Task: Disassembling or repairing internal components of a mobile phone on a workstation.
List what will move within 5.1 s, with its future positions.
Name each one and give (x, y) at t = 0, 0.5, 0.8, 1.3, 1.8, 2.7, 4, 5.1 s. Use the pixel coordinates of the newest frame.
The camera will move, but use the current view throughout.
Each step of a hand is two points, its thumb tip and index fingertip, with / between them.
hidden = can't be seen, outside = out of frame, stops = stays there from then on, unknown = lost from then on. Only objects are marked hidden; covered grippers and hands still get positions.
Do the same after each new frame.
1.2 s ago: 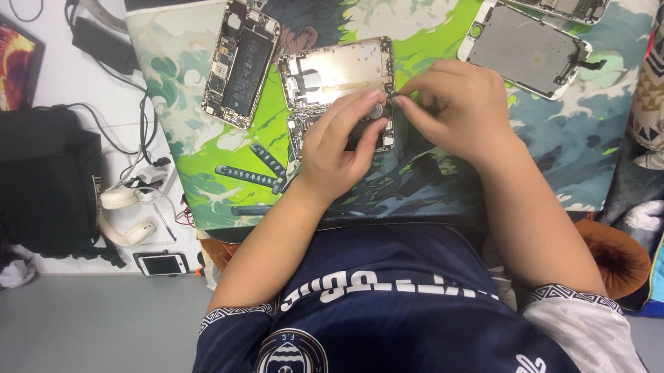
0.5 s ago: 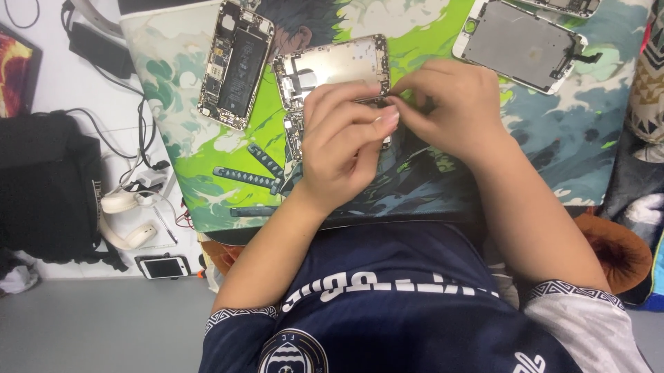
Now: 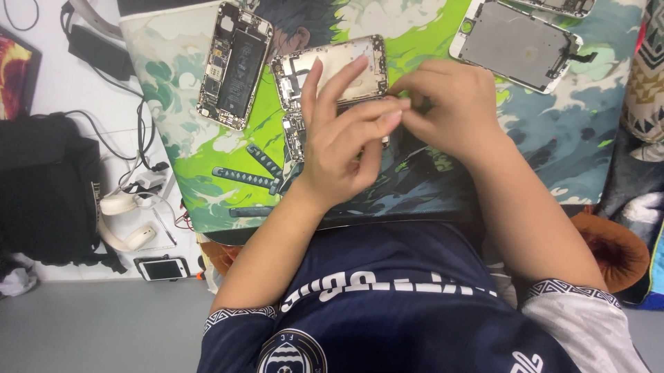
small gray precision screwdriver: hidden hidden (309, 101) (313, 115) (308, 109) hidden (294, 115) hidden
left hand: (385, 123)/(405, 121) (391, 128)/(406, 111) (334, 111)/(277, 77) (330, 120)/(300, 102) (324, 114)/(299, 89) (320, 143)/(324, 118) (315, 119)/(270, 96) (343, 124)/(347, 105)
right hand: (393, 94)/(394, 97) (406, 99)/(396, 94) (388, 95)/(392, 93) (389, 95)/(394, 91) (390, 96)/(394, 91) (388, 96)/(393, 90) (386, 99)/(387, 113) (392, 98)/(392, 99)

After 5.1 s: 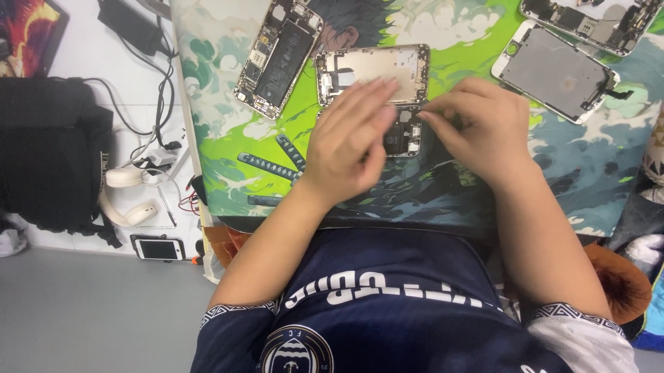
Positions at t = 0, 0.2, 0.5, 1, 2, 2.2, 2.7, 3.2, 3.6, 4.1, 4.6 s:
small gray precision screwdriver: hidden hidden hidden (370, 110) (384, 120) (389, 124) (402, 134) (386, 129) (372, 124) (373, 121) (338, 101)
left hand: (384, 126)/(398, 107) (376, 137)/(400, 117) (379, 140)/(407, 119) (374, 120)/(355, 95) (388, 130)/(382, 115) (387, 135)/(399, 123) (390, 159)/(420, 139) (401, 138)/(409, 124) (386, 130)/(356, 104) (387, 131)/(360, 102) (352, 114)/(313, 85)
right hand: (429, 108)/(429, 108) (429, 108)/(429, 108) (429, 107)/(429, 108) (420, 112)/(423, 118) (424, 112)/(435, 114) (422, 115)/(431, 116) (427, 113)/(432, 115) (424, 114)/(423, 114) (413, 119)/(412, 120) (435, 106)/(437, 127) (413, 127)/(425, 128)

